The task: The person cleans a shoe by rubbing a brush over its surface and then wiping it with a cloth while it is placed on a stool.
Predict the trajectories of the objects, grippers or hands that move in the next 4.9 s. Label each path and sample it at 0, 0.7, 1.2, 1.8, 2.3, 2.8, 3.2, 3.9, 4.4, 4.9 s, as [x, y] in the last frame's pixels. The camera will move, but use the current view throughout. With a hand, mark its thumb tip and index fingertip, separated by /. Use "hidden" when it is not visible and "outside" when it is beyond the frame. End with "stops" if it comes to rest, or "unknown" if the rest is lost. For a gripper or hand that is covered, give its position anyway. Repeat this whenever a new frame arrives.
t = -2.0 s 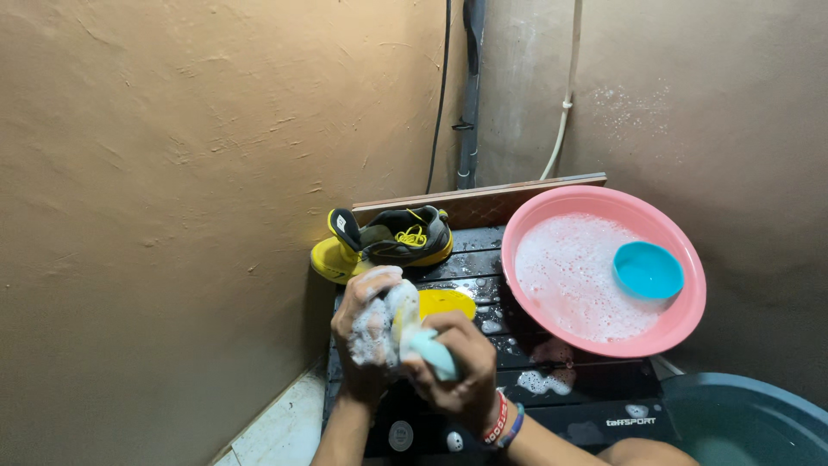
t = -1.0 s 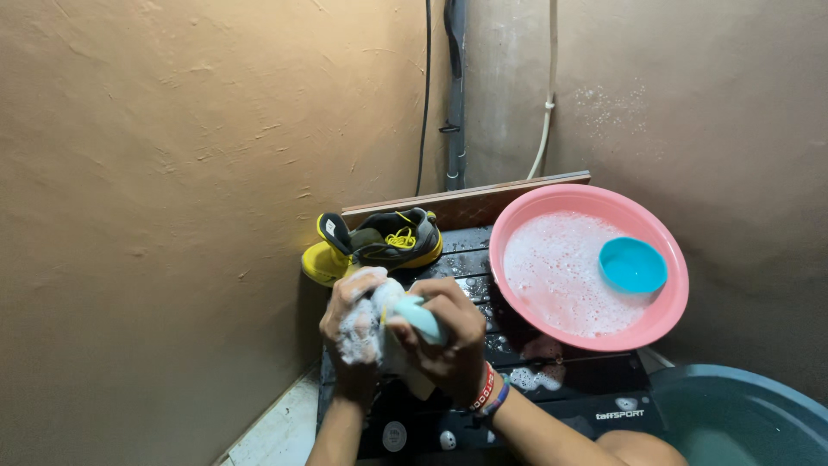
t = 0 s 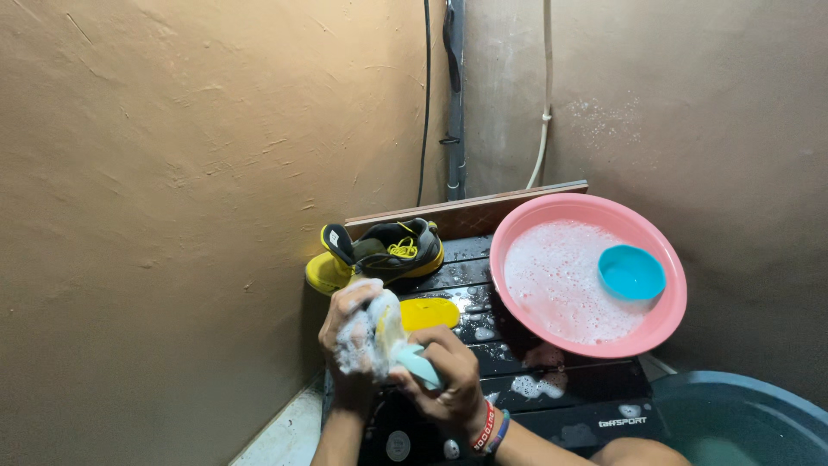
soapy yellow and grey sneaker: [384, 331] [389, 331] [385, 332] [393, 338] [404, 341] [409, 341] [394, 324] [386, 302] [397, 304] [386, 304]
light blue scrub brush: [417, 365] [418, 341] [414, 368] [427, 313] [436, 344] [437, 317] [424, 328] [446, 306] [442, 325] [432, 322]
left hand: [359, 321]/[380, 296] [370, 319]/[388, 294] [358, 319]/[379, 297] [381, 317]/[396, 296] [401, 340]/[414, 301] [404, 314]/[411, 298] [387, 306]/[388, 276] [385, 293]/[351, 272] [382, 297]/[375, 271] [362, 295]/[358, 275]
right hand: [397, 372]/[414, 369] [400, 350]/[418, 347] [393, 378]/[414, 375] [408, 315]/[425, 324] [409, 352]/[440, 343] [411, 315]/[435, 313] [404, 340]/[424, 327] [431, 300]/[439, 302] [431, 318]/[434, 327] [421, 314]/[421, 318]

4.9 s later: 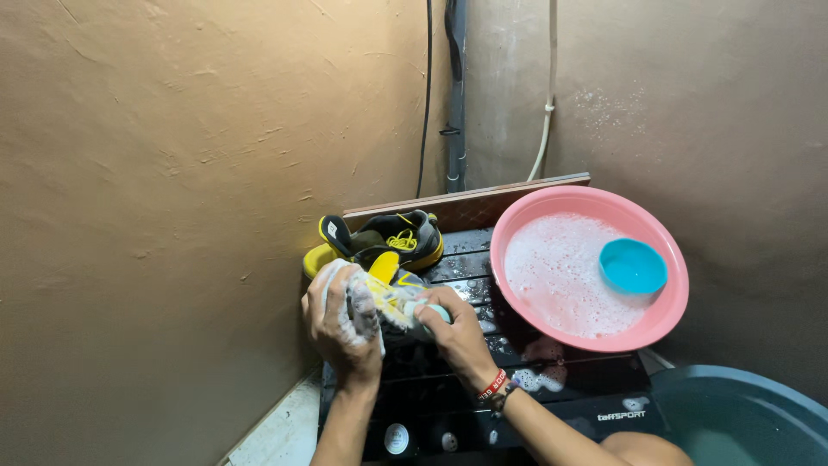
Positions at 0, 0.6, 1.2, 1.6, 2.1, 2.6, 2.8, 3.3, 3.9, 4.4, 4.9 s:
light blue scrub brush: [431, 316] [428, 314] [425, 318] [424, 309] [419, 307] [430, 313] [424, 307] [421, 301] [435, 297] [430, 305] [420, 311]
left hand: [359, 289]/[356, 268] [374, 297]/[363, 268] [354, 289]/[348, 267] [371, 296]/[361, 268] [371, 293]/[366, 269] [367, 299]/[368, 271] [372, 297]/[369, 271] [391, 303]/[376, 273] [375, 292]/[370, 267] [392, 286]/[372, 272] [371, 280]/[361, 265]

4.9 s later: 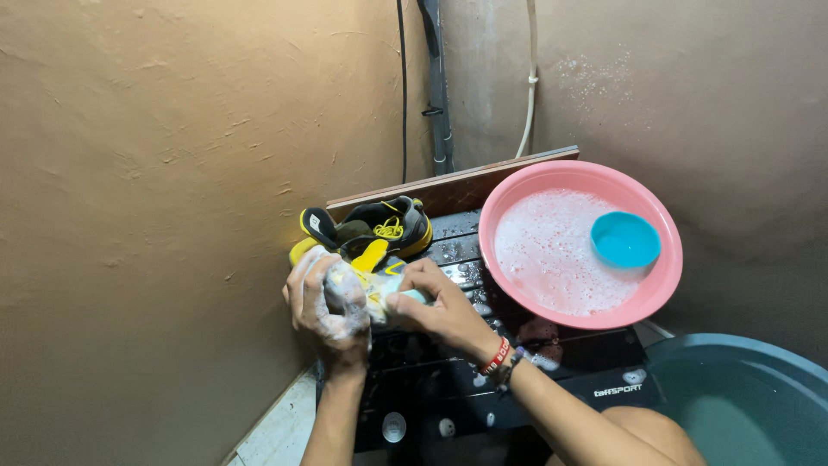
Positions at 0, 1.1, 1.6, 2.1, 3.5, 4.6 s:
light blue scrub brush: [406, 302] [410, 301] [416, 293] [404, 297] [436, 293] [435, 287]
left hand: [349, 275]/[339, 259] [335, 261]/[315, 253] [355, 261]/[332, 252] [337, 260]/[319, 251] [330, 263]/[310, 255] [326, 281]/[294, 250]
right hand: [391, 300]/[402, 306] [393, 306]/[409, 308] [400, 290]/[411, 298] [389, 297]/[400, 304] [424, 291]/[438, 297] [425, 268]/[431, 286]

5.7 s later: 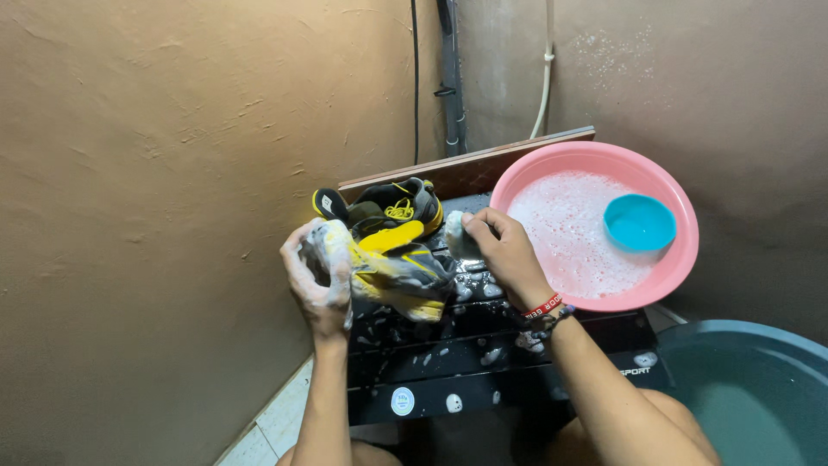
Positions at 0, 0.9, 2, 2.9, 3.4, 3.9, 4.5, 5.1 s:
soapy yellow and grey sneaker: [384, 273] [367, 270] [393, 258] [391, 263] [392, 261] [404, 255] [394, 275] [393, 277]
light blue scrub brush: [461, 233] [420, 263] [444, 239] [425, 260] [428, 258] [407, 296] [427, 266] [424, 257]
left hand: [347, 250]/[310, 227] [341, 242]/[314, 236] [387, 259]/[366, 205] [358, 258]/[373, 202] [363, 256]/[375, 206] [367, 266]/[380, 222] [376, 277]/[385, 236] [369, 269]/[380, 236]
right hand: [466, 217]/[466, 236] [425, 259]/[429, 272] [420, 256]/[445, 218] [404, 272]/[425, 244] [402, 266]/[426, 238] [382, 312]/[401, 285] [401, 275]/[424, 250] [406, 263]/[419, 245]

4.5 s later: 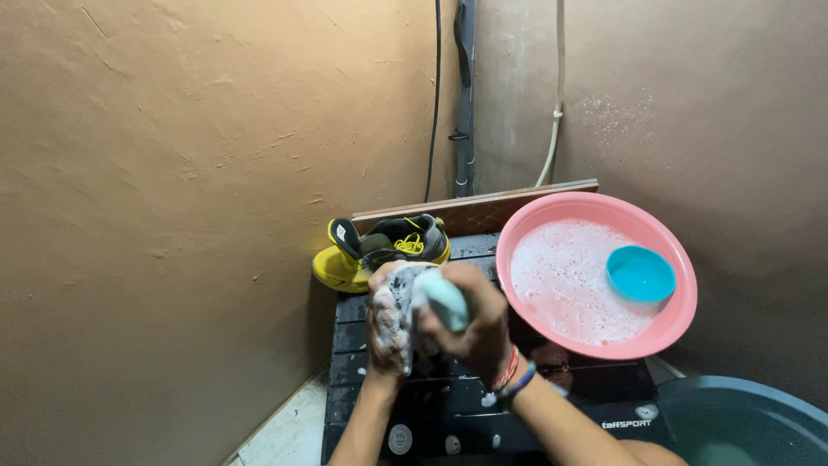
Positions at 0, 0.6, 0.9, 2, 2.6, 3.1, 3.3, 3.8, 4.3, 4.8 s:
soapy yellow and grey sneaker: [408, 306] [405, 307] [408, 306] [399, 301] [389, 292] [406, 300] [409, 308] [410, 288] [403, 293] [410, 294]
light blue scrub brush: [442, 299] [439, 290] [414, 343] [420, 321] [414, 310] [406, 337] [446, 281] [474, 273] [467, 277] [465, 259]
left hand: [391, 306]/[401, 267] [384, 298]/[395, 267] [389, 294]/[390, 267] [354, 294]/[391, 269] [351, 283]/[392, 259] [351, 286]/[391, 262] [349, 287]/[388, 262] [418, 292]/[392, 245] [405, 282]/[365, 255] [418, 280]/[380, 266]
right hand: [416, 306]/[441, 283] [421, 294]/[436, 278] [402, 351]/[415, 329] [402, 342]/[422, 310] [401, 319]/[419, 303] [386, 349]/[408, 337] [424, 276]/[449, 273] [467, 245]/[472, 257] [455, 262]/[466, 264] [458, 256]/[463, 263]

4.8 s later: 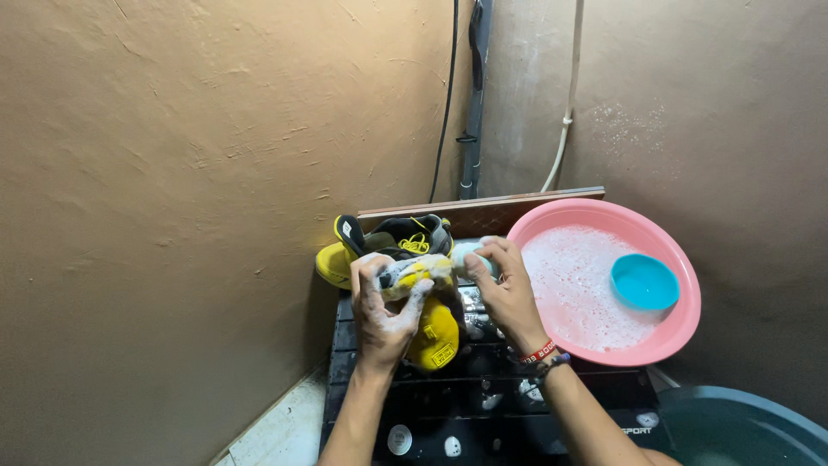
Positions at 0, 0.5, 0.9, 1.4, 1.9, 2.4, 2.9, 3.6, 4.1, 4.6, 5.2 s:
light blue scrub brush: [474, 260] [481, 262] [479, 265] [438, 280] [431, 284] [468, 265] [463, 278] [476, 270] [444, 295] [459, 277] [458, 291]
left hand: [427, 280]/[390, 264] [445, 291]/[413, 278] [439, 288]/[408, 278] [433, 295]/[409, 277] [439, 291]/[406, 277] [427, 295]/[395, 278] [397, 295]/[393, 274] [410, 302]/[407, 278] [404, 300]/[400, 272] [417, 311]/[414, 284] [412, 312]/[412, 291]
right hand: [467, 257]/[471, 264] [471, 251]/[476, 260] [465, 256]/[474, 261] [425, 292]/[449, 285] [414, 300]/[441, 288] [452, 258]/[467, 263] [445, 276]/[456, 283] [463, 262]/[477, 271] [431, 305]/[453, 304] [449, 285]/[467, 277] [431, 296]/[459, 288]

